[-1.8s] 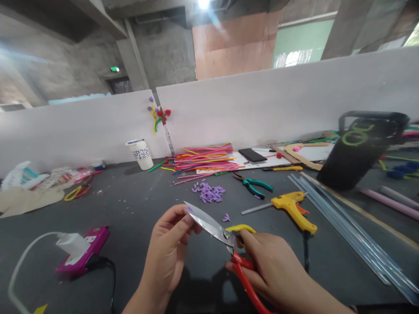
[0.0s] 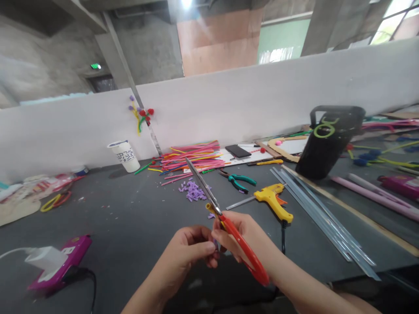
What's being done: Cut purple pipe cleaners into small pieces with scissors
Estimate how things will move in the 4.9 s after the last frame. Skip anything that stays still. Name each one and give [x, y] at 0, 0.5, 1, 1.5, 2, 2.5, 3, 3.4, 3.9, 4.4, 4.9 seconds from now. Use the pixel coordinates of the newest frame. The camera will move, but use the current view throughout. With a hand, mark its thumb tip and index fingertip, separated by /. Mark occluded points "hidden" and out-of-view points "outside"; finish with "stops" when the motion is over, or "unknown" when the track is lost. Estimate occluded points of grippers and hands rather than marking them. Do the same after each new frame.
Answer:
red and yellow handled scissors: [221, 217] [218, 223] [217, 224] [213, 237] [214, 240] [213, 240] [212, 241] [212, 239] [224, 215] [222, 223] [215, 225]
small purple pipe cleaner piece: [217, 245] [209, 236] [203, 227] [167, 213] [166, 214] [164, 214] [162, 213] [163, 213] [212, 241] hidden hidden
left hand: [216, 245]/[219, 246] [210, 241]/[217, 242] [201, 233]/[204, 233] [170, 216]/[168, 215] [168, 218]/[165, 215] [168, 218]/[166, 215] [166, 218]/[165, 216] [166, 218]/[164, 214] [212, 243]/[211, 245] [214, 242]/[215, 239] [209, 242]/[218, 244]
right hand: [213, 234]/[217, 237] [217, 237]/[220, 239] [213, 237]/[222, 241] [208, 253]/[219, 243] [205, 258]/[219, 245] [205, 258]/[220, 247] [205, 259]/[221, 250] [207, 252]/[224, 252] [211, 231]/[214, 236] [219, 239]/[221, 240] [220, 239]/[223, 241]

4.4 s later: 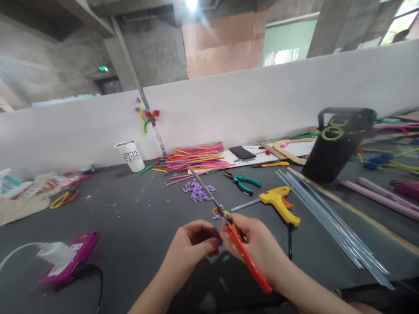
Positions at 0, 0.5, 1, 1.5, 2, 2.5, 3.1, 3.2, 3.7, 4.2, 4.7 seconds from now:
red and yellow handled scissors: [228, 224] [221, 226] [223, 224] [220, 236] [220, 238] [219, 239] [219, 238] [224, 236] [229, 221] [227, 222] [221, 235]
small purple pipe cleaner piece: hidden hidden hidden [180, 212] [177, 214] [174, 213] [174, 212] [182, 215] [221, 245] [199, 227] [180, 210]
left hand: [221, 243]/[221, 239] [215, 243]/[224, 245] [216, 239]/[219, 242] [182, 216]/[183, 217] [180, 215]/[181, 218] [180, 216]/[180, 218] [180, 216]/[180, 216] [186, 218]/[185, 219] [222, 245]/[223, 249] [216, 240]/[220, 242] [183, 215]/[184, 217]
right hand: [225, 240]/[227, 241] [226, 240]/[229, 242] [224, 238]/[228, 240] [213, 253]/[226, 242] [215, 251]/[227, 244] [212, 255]/[227, 246] [213, 251]/[231, 251] [214, 245]/[230, 253] [218, 235]/[222, 240] [216, 234]/[226, 238] [215, 252]/[226, 240]

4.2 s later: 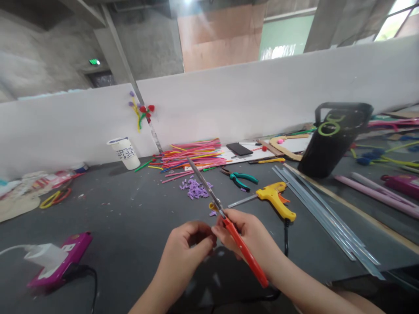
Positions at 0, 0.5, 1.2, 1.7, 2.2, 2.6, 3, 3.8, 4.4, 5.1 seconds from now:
red and yellow handled scissors: [224, 219] [218, 232] [217, 235] [217, 236] [216, 235] [228, 212] [227, 210] [230, 208] [225, 210] [234, 193]
small purple pipe cleaner piece: [196, 225] [175, 208] [172, 210] [171, 210] [169, 210] [206, 229] [216, 238] [213, 230] [210, 227] hidden
left hand: [213, 238]/[217, 239] [179, 213]/[180, 215] [177, 214]/[178, 215] [177, 213]/[178, 217] [174, 214]/[175, 215] [209, 231]/[210, 237] [217, 240]/[217, 246] [212, 233]/[210, 251] [210, 230]/[210, 237] [204, 220]/[205, 224]
right hand: [213, 232]/[223, 236] [212, 249]/[224, 237] [209, 252]/[224, 239] [209, 250]/[226, 241] [209, 248]/[228, 245] [213, 225]/[214, 231] [214, 226]/[217, 230] [214, 222]/[215, 226] [213, 222]/[213, 224] [224, 201]/[229, 206]

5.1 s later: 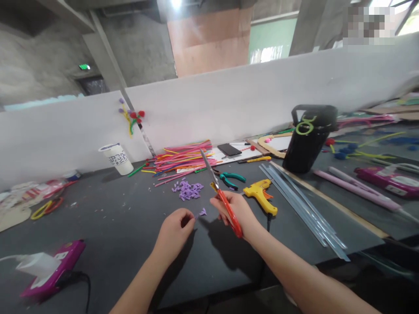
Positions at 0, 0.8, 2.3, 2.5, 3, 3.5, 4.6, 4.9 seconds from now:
red and yellow handled scissors: [219, 193] [220, 197] [197, 212] [191, 212] [192, 209] [193, 211] [198, 212] [195, 216]
small purple pipe cleaner piece: hidden hidden [189, 232] [188, 230] [186, 226] hidden hidden [169, 215]
left hand: [193, 220]/[194, 224] [180, 201]/[183, 202] [188, 236]/[188, 231] [185, 236]/[187, 233] [182, 231]/[184, 237] [186, 231]/[192, 227] [191, 233]/[196, 235] [172, 220]/[172, 220]
right hand: [210, 201]/[215, 205] [214, 204]/[222, 210] [194, 229]/[194, 229] [193, 230]/[190, 229] [192, 224]/[192, 224] [195, 227]/[194, 226] [198, 229]/[198, 227] [196, 230]/[195, 226]

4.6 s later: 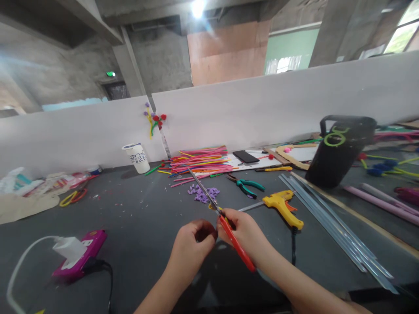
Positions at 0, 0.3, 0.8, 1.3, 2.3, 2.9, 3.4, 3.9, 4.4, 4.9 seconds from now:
red and yellow handled scissors: [221, 215] [218, 218] [215, 231] [220, 237] [222, 244] [221, 243] [220, 243] [231, 215] [226, 216] [226, 227]
small purple pipe cleaner piece: hidden [194, 214] [176, 211] [181, 211] [180, 213] [178, 212] [177, 213] [211, 230] [220, 239] [195, 216]
left hand: [213, 236]/[218, 238] [197, 219]/[196, 219] [181, 213]/[181, 212] [182, 214]/[183, 213] [183, 218]/[183, 216] [181, 216]/[182, 216] [180, 216]/[181, 217] [213, 233]/[214, 237] [221, 240]/[221, 239] [198, 220]/[198, 221]
right hand: [221, 232]/[221, 231] [220, 233]/[219, 229] [213, 245]/[223, 236] [216, 254]/[225, 242] [215, 262]/[232, 256] [215, 263]/[232, 257] [215, 261]/[234, 258] [218, 227]/[219, 232] [220, 233]/[223, 235] [218, 247]/[230, 239]

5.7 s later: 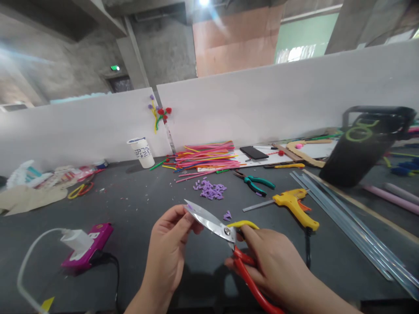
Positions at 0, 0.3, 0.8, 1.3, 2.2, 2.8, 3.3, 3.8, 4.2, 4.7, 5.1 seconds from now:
red and yellow handled scissors: [232, 240] [232, 240] [231, 240] [231, 238] [236, 216] [233, 232] [230, 238] [230, 239] [229, 240] [239, 226] [242, 215]
small purple pipe cleaner piece: [190, 209] [188, 208] [186, 208] [185, 208] [191, 209] [195, 209] [188, 209] [186, 209] [185, 209] [207, 216] [233, 240]
left hand: [194, 213]/[195, 214] [193, 212]/[195, 212] [192, 211]/[193, 212] [192, 211]/[192, 214] [231, 238]/[232, 237] [198, 215]/[197, 216] [192, 213]/[192, 214] [192, 212]/[193, 213] [191, 213]/[191, 213] [210, 222]/[211, 225] [235, 240]/[237, 247]
right hand: [226, 259]/[239, 246] [225, 257]/[239, 246] [225, 255]/[241, 248] [226, 253]/[244, 250] [233, 234]/[238, 236] [230, 249]/[240, 240] [223, 258]/[236, 244] [223, 257]/[238, 247] [223, 257]/[241, 251] [228, 238]/[239, 246] [234, 232]/[237, 238]

